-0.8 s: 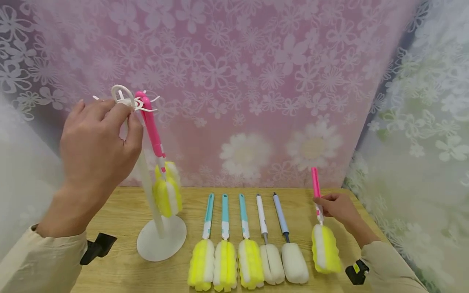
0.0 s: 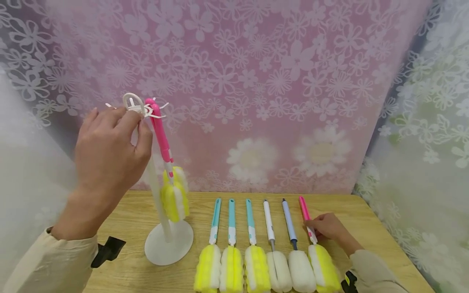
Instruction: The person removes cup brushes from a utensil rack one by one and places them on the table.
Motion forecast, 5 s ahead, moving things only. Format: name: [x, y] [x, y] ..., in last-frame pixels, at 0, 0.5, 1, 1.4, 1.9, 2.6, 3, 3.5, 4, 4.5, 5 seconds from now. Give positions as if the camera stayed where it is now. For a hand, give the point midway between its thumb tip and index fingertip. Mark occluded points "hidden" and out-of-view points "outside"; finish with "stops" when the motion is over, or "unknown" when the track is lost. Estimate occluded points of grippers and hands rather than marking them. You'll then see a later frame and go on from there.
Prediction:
pink-handled yellow sponge brush: [169, 168] [169, 168] [169, 168] [169, 168] [169, 168] [162, 174] [159, 174] [174, 170] [260, 159] [349, 189] [355, 232]
right hand: [311, 226] [310, 227] [308, 202] [277, 193] [212, 178] [169, 161] [165, 161] [182, 156] [266, 147] [352, 174] [351, 207]

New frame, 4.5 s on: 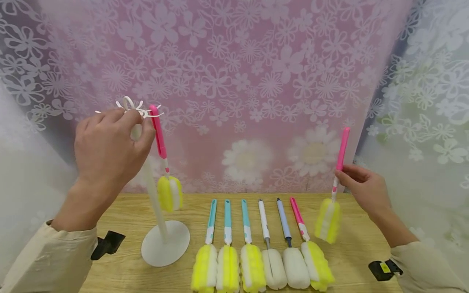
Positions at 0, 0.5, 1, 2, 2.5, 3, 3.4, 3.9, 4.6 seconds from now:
pink-handled yellow sponge brush: [336, 186] [343, 227] [330, 239] stops
pink-handled yellow sponge brush: [166, 162] [166, 162] [166, 162] [166, 162] [166, 162] [166, 162] [163, 171] [161, 169] [250, 140]
left hand: [149, 123] [150, 124] [150, 123] [148, 122] [144, 122] [138, 124] [152, 123] stops
right hand: [341, 172] [341, 204] [327, 220] [326, 219] [292, 185] [227, 171] [175, 161] [166, 160] [251, 135]

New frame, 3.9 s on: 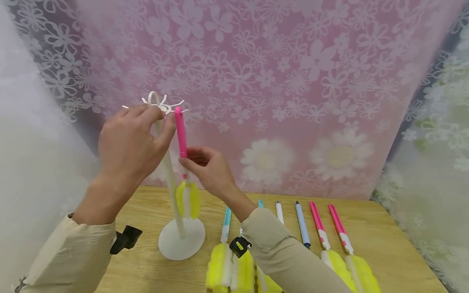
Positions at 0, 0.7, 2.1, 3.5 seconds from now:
pink-handled yellow sponge brush: [184, 165] [277, 140] [383, 250] [382, 255]
right hand: [187, 156] [274, 135] [376, 226] [370, 238]

